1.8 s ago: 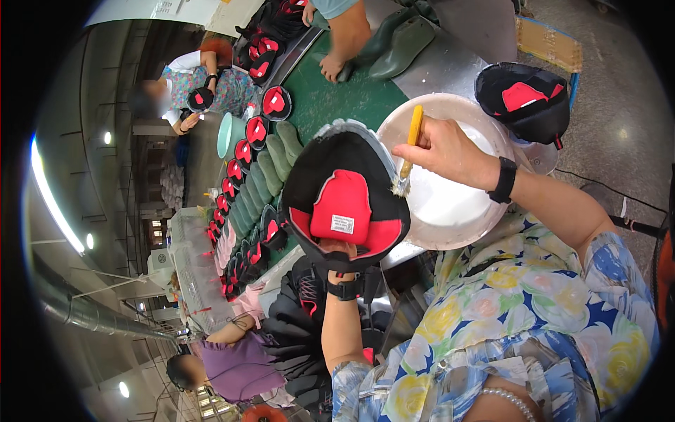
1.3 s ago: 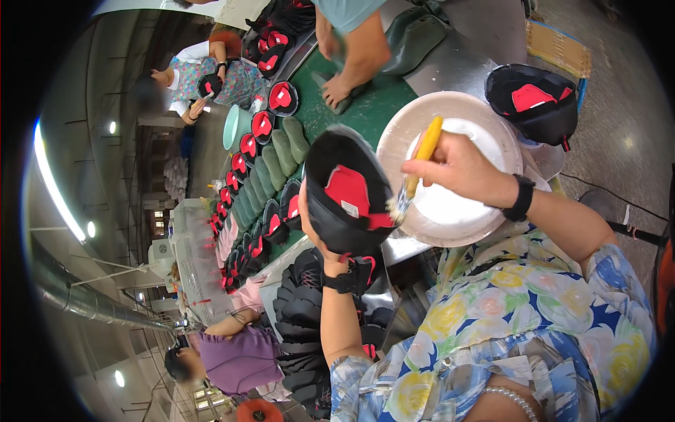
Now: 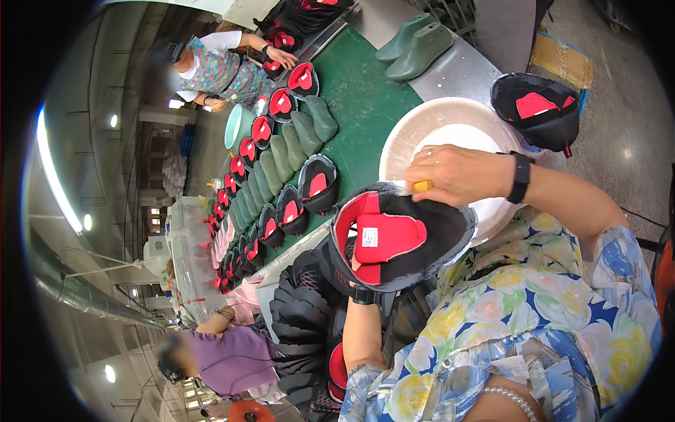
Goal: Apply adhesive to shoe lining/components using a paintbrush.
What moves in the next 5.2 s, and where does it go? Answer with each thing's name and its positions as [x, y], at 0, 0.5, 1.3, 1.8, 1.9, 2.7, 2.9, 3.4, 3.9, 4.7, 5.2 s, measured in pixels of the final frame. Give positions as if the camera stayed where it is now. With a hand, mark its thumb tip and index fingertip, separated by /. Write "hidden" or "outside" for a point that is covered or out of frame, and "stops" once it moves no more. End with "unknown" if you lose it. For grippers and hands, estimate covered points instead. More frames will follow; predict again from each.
yellow-handled paintbrush: [413, 188] [439, 152] [459, 171] [430, 185] [441, 201] [444, 121] [448, 136] [451, 150] [406, 189] [433, 159] [456, 154]
black shoe upper with red lining: [401, 236] [374, 220] [345, 156] stops
black shoe upper with red lining: hidden hidden [356, 251] [359, 260] [350, 260] [384, 186] [390, 175] [388, 169] [452, 226] [421, 214] [392, 214]
left hand: [370, 249]/[358, 234] [357, 254]/[348, 241] [347, 190]/[343, 186] [365, 265]/[363, 245] [347, 262]/[345, 243] [364, 207]/[349, 185] [372, 195]/[350, 173] [349, 184]/[322, 162] [395, 219]/[377, 196] [354, 235]/[353, 214] [350, 244]/[353, 227]
right hand: [419, 197]/[418, 185] [436, 165]/[441, 155] [456, 173]/[460, 166] [429, 196]/[430, 185] [451, 213]/[447, 201] [436, 127]/[451, 115] [438, 133]/[450, 133] [443, 152]/[447, 147] [414, 200]/[408, 190] [437, 175]/[439, 162] [455, 161]/[456, 151]

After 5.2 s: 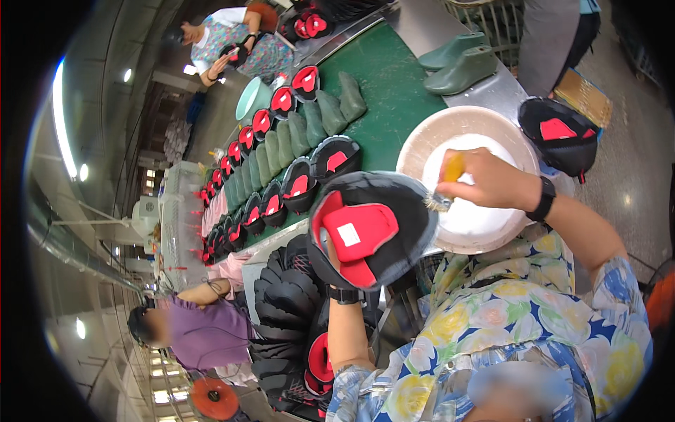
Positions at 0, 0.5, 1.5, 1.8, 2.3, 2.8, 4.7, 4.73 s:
yellow-handled paintbrush: [446, 183] [472, 188] [475, 203] [466, 209] [466, 215] [489, 189] [460, 163] [461, 163]
black shoe upper with red lining: [372, 229] [353, 155] [364, 149] stops
black shoe upper with red lining: hidden hidden [324, 310] [324, 310] [330, 314] [369, 232] [395, 160] [393, 161]
left hand: [330, 247]/[336, 230] [366, 176]/[360, 165] [251, 308]/[236, 287] [338, 334]/[327, 317] [346, 336]/[344, 314] [347, 232]/[328, 211] [381, 170]/[348, 154] [380, 172]/[348, 155]
right hand: [444, 189]/[447, 179] [469, 193]/[475, 186] [474, 202]/[476, 199] [464, 206]/[466, 202] [463, 219]/[466, 212] [486, 191]/[490, 185] [448, 162]/[455, 169] [449, 161]/[456, 166]

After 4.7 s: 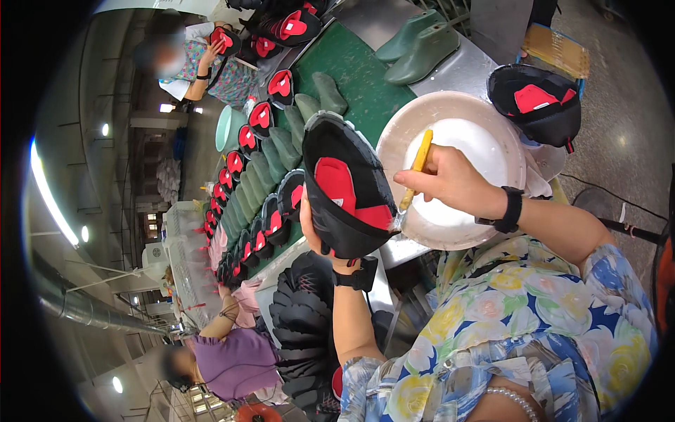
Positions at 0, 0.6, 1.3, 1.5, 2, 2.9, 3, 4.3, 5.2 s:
yellow-handled paintbrush: [416, 174] [376, 222] [435, 162] [427, 140] [421, 150] [465, 151] [464, 151] [489, 144] [476, 170]
black shoe upper with red lining: [348, 188] [421, 253] [376, 239] [381, 237] [394, 229] [337, 176] [335, 173] [350, 147] [342, 156]
left hand: [337, 202]/[301, 195] [384, 226]/[375, 209] [347, 223]/[344, 208] [352, 220]/[350, 206] [362, 212]/[358, 194] [338, 198]/[327, 194] [341, 194]/[328, 191] [377, 162]/[366, 162] [319, 329]/[298, 311]
right hand: [401, 177]/[413, 177] [381, 229]/[375, 219] [440, 169]/[437, 155] [423, 151]/[424, 135] [418, 164]/[421, 149] [463, 151]/[465, 145] [463, 152]/[465, 146] [488, 137]/[487, 135] [474, 167]/[474, 162]

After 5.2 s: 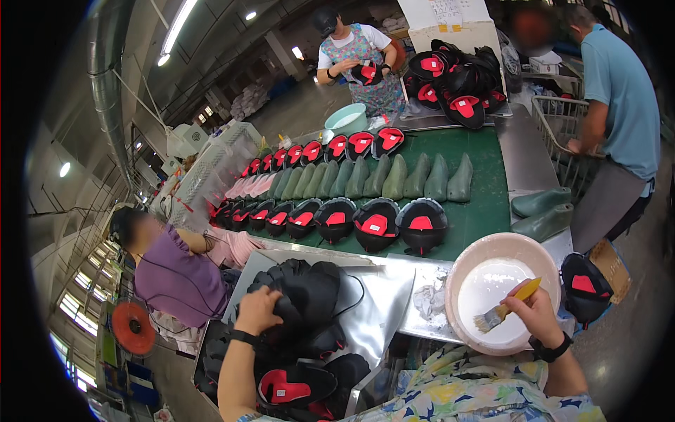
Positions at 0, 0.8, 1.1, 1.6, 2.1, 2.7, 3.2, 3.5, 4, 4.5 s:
yellow-handled paintbrush: [507, 305] [544, 289] [472, 290] [482, 300] [514, 237] [500, 263] [516, 257] [474, 273] [510, 258] [533, 262]
black shoe upper with red lining: hidden [378, 305] [387, 297] [361, 265] [456, 270] [453, 240] [437, 296] [452, 323] [468, 302] [424, 234]
stack of black shoe uppers: [297, 299] [326, 290] [351, 290] stops
left hand: [281, 323]/[278, 296] [361, 292]/[380, 269] [367, 314]/[387, 297] [319, 257]/[315, 242] [434, 245]/[438, 232] [418, 247]/[408, 229] [422, 276]/[427, 263] [449, 278]/[453, 264] [450, 276]/[449, 265] [392, 239]/[389, 228]
right hand: [508, 302]/[509, 298] [543, 284]/[547, 279] [471, 295]/[477, 290] [481, 309]/[485, 302] [507, 245]/[515, 239] [497, 259]/[500, 264] [510, 262]/[515, 255] [470, 281]/[473, 271] [501, 267]/[509, 261] [529, 263]/[532, 260]

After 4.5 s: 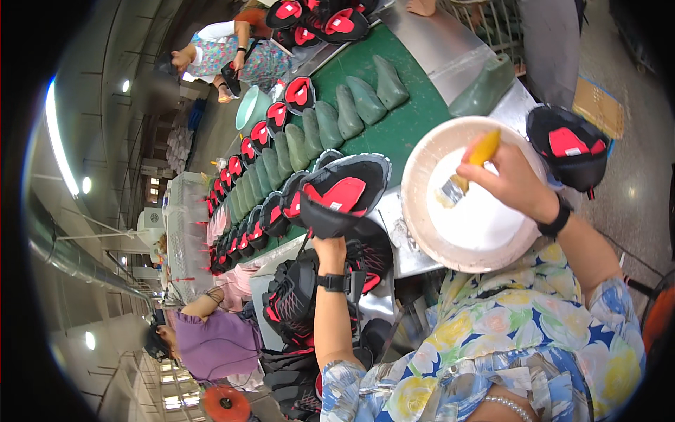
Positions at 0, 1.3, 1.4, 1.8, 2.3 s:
yellow-handled paintbrush: [468, 169] [453, 222] [464, 214] [439, 160] [463, 166]
black shoe upper with red lining: [343, 194] [371, 160] [371, 160] [371, 160] hidden
black shoe upper with red lining: [369, 256] [368, 249] [338, 259] [377, 234] [391, 201]
left hand: [323, 214]/[317, 203] [358, 265]/[366, 243] [335, 264]/[328, 244] [355, 224]/[345, 199] [365, 203]/[342, 190]
right hand: [461, 174]/[466, 166] [459, 235]/[458, 224] [473, 227]/[469, 218] [435, 170]/[441, 154] [454, 166]/[466, 160]

